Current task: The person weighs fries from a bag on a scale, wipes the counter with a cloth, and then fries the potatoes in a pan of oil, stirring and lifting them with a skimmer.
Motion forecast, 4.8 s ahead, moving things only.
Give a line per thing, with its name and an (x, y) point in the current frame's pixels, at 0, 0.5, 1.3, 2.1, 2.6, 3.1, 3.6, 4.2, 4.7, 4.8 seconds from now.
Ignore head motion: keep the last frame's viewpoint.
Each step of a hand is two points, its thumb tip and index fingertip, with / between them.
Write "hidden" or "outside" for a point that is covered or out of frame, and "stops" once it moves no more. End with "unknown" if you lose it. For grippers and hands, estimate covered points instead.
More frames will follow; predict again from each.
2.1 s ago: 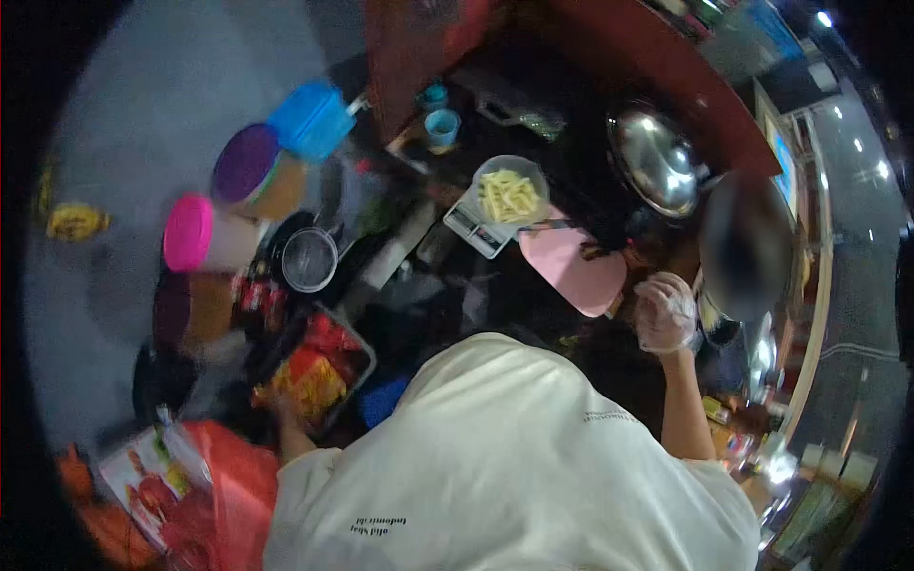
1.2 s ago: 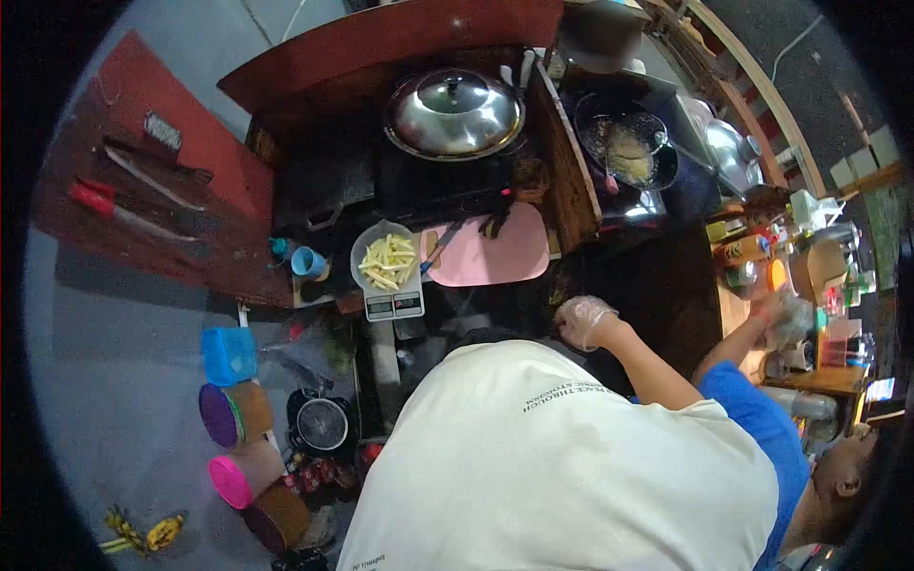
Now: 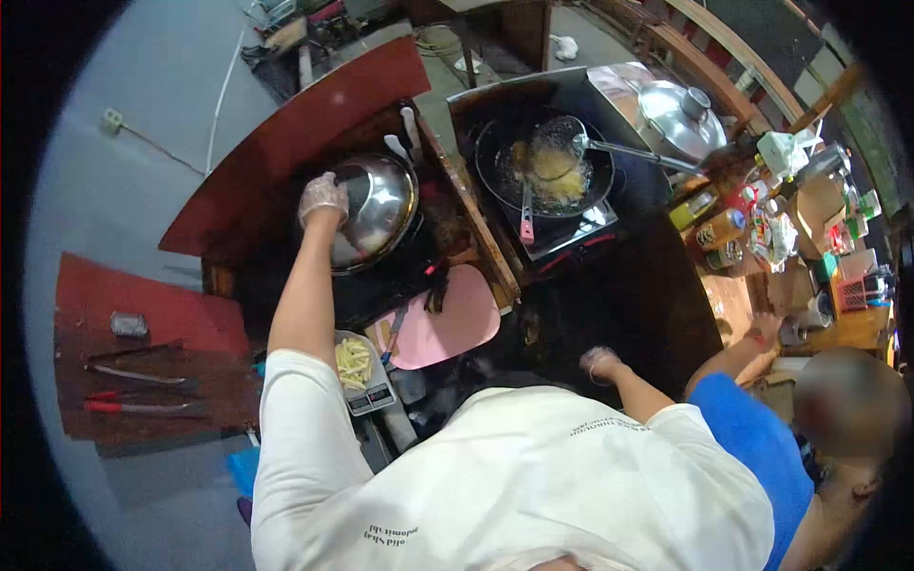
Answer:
domed steel wok lid with glass center: (366, 208) (347, 210) (340, 214) (361, 209) stops
white wiping tissue: hidden hidden hidden hidden (813, 144) (823, 109) (413, 235) (345, 323) (319, 309) (250, 288)
left hand: (342, 184)/(332, 178) (322, 180)/(319, 178) (318, 191)/(310, 185) (347, 188)/(324, 174) (339, 263)/(325, 258) (346, 268)/(337, 264) (400, 259)/(393, 246) (348, 349)/(343, 336) (307, 330)/(309, 322) (254, 303)/(255, 301)
right hand: (587, 369)/(589, 370) (572, 422)/(579, 419) (572, 427)/(573, 426) (639, 253)/(638, 248) (776, 135)/(786, 138) (821, 117)/(815, 105) (421, 276)/(410, 259) (348, 336)/(343, 331) (374, 368)/(387, 336) (413, 370)/(425, 346)

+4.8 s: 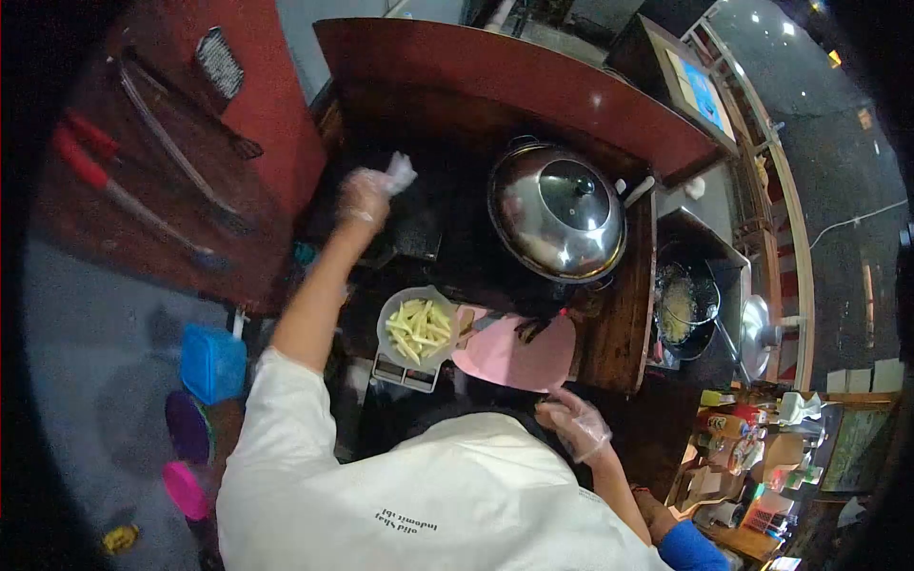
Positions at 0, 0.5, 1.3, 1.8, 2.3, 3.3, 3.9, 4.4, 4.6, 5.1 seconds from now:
white wiping tissue: (396, 174) (424, 184) (391, 140) (442, 207) (396, 142) (333, 214) (449, 243) (527, 307) (544, 330) (549, 341)
left hand: (386, 194)/(387, 190) (403, 171)/(398, 173) (382, 136)/(378, 134) (443, 200)/(450, 198) (391, 147)/(396, 146) (341, 212)/(340, 214) (438, 242)/(437, 228) (521, 295)/(543, 286) (536, 317)/(554, 315) (547, 333)/(550, 326)
right hand: (554, 413)/(554, 390) (565, 445)/(567, 433) (561, 459)/(564, 454) (563, 457)/(566, 453) (560, 469)/(569, 469) (559, 482)/(565, 477) (559, 478)/(565, 474) (558, 363)/(562, 338) (556, 352)/(557, 331) (552, 352)/(552, 339)

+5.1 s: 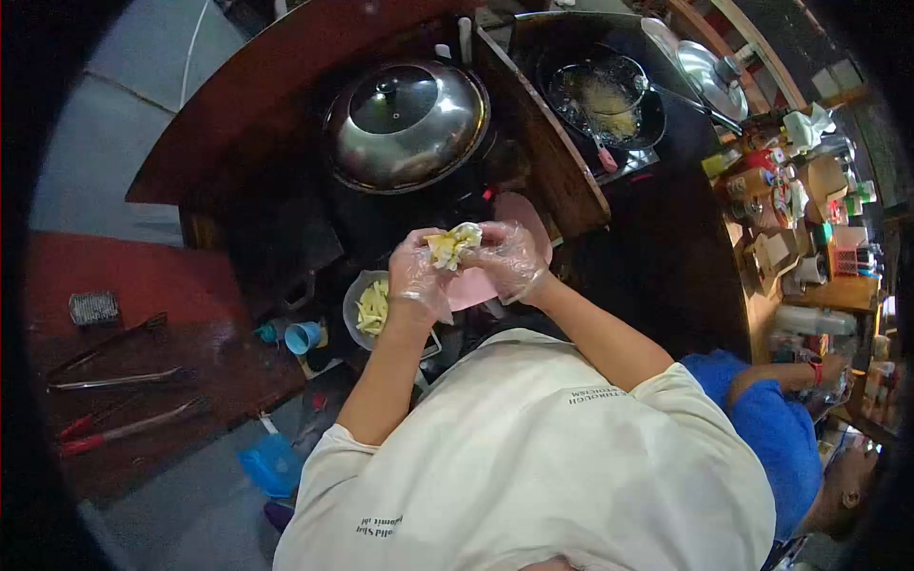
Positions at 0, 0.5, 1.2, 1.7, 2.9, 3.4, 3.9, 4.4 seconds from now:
white wiping tissue: (453, 246) (489, 217) (268, 264) (267, 286) (230, 243) (224, 230) (220, 224) (288, 184)
left hand: (444, 241)/(443, 232) (483, 243)/(473, 221) (280, 265)/(283, 263) (285, 283)/(289, 289) (245, 232)/(250, 233) (236, 224)/(236, 222) (228, 216)/(226, 214) (278, 195)/(282, 190)
right hand: (461, 254)/(458, 241) (491, 232)/(493, 225) (480, 298)/(473, 274) (513, 290)/(515, 282) (560, 297)/(560, 293) (568, 305)/(568, 299) (580, 315)/(582, 310) (584, 316)/(585, 313)

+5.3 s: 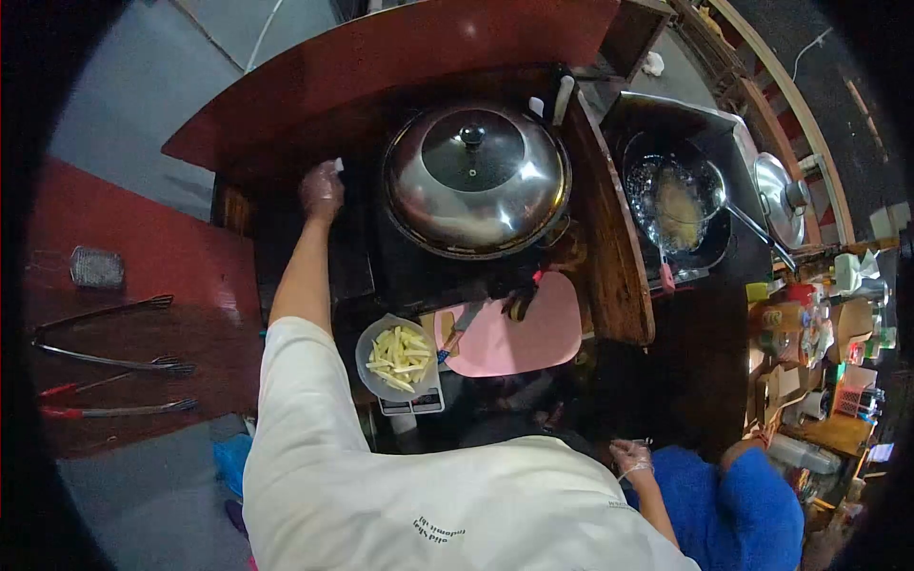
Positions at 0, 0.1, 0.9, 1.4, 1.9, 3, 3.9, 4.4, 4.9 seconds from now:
white wiping tissue: (336, 167) (346, 175) (441, 299) (607, 374) (580, 389) hidden hidden hidden hidden
mesh skimmer with long steel handle: (728, 207) (728, 207) (728, 207) (728, 207) (728, 207) (728, 207) (719, 201) (752, 222) (737, 239)
metal ladle with pink handle: (661, 250) (661, 250) (661, 250) (661, 250) (661, 250) (661, 250) (670, 219) (660, 185) (653, 231)
left hand: (328, 175)/(327, 171) (343, 183)/(343, 176) (433, 319)/(439, 297) (599, 380)/(600, 373) (577, 387)/(577, 390) (624, 352)/(624, 340) (677, 250)/(664, 243) (659, 215)/(648, 209) (649, 238)/(635, 231)
right hand: (612, 448)/(616, 444) (612, 449)/(616, 444) (629, 448)/(631, 441) (634, 462)/(636, 453) (636, 465)/(638, 456) (739, 328)/(739, 323) (788, 273)/(789, 269) (784, 301)/(780, 300) (756, 320)/(749, 327)

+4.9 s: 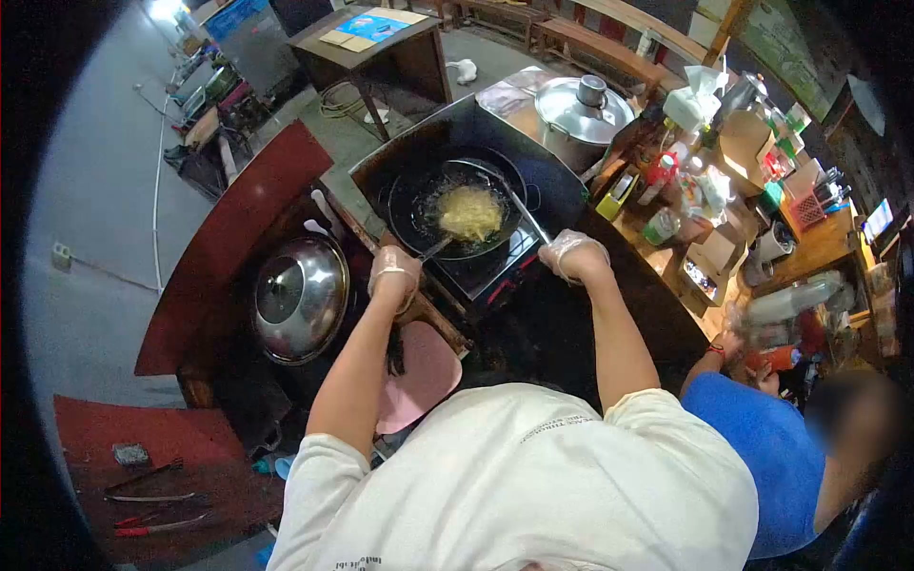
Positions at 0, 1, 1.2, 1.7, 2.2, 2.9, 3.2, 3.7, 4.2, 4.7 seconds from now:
mesh skimmer with long steel handle: (510, 194) (508, 190) (507, 189) (524, 185) (525, 197) stops
metal ladle with pink handle: (436, 248) (438, 239) (449, 247) (412, 230) (422, 255) (434, 237) (441, 233) (454, 241) (408, 252) (440, 243)
left hand: (410, 265)/(404, 266) (411, 287)/(413, 265) (416, 296)/(419, 275) (396, 275)/(393, 258) (391, 259)/(380, 260) (412, 248)/(414, 246) (420, 256)/(418, 247) (434, 274)/(437, 264) (387, 256)/(382, 253) (424, 243)/(427, 246)
right hand: (548, 253)/(558, 260) (548, 257)/(561, 266) (546, 257)/(559, 265) (546, 260)/(557, 271) (547, 264)/(558, 271) (538, 271)/(550, 281) (538, 270)/(547, 280) (543, 265)/(551, 278) (544, 269)/(555, 275) (542, 271)/(553, 283)

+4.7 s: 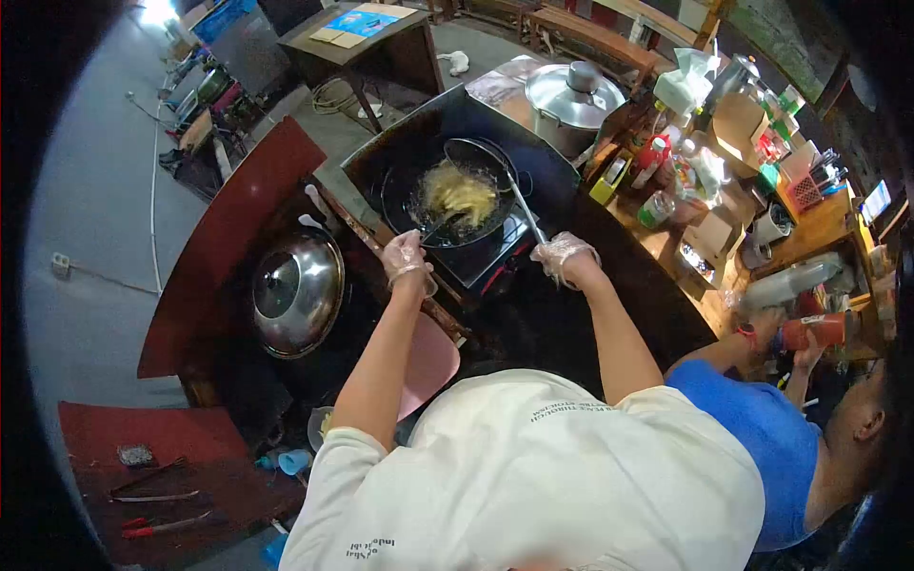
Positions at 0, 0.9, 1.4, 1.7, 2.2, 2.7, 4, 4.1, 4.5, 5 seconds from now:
mesh skimmer with long steel handle: (514, 187) (521, 175) (509, 165) (504, 177) (503, 179) (520, 167) (513, 170) (514, 168) (507, 165) (500, 187)
metal ladle with pink handle: (433, 231) (419, 193) (379, 220) (414, 240) (435, 225) (439, 221) (412, 205) (416, 203) (382, 206) (421, 242)
left hand: (415, 231)/(419, 234) (404, 219)/(405, 213) (366, 233)/(365, 229) (385, 242)/(386, 245) (415, 231)/(418, 232) (414, 241)/(416, 238) (397, 222)/(396, 219) (395, 225)/(395, 221) (377, 236)/(374, 229) (390, 245)/(390, 247)
right hand: (534, 255)/(546, 267) (538, 250)/(552, 264) (528, 239)/(543, 246) (524, 240)/(536, 246) (523, 244)/(535, 252) (532, 239)/(536, 249) (526, 239)/(536, 251) (525, 236)/(536, 248) (526, 231)/(539, 236) (522, 244)/(534, 255)

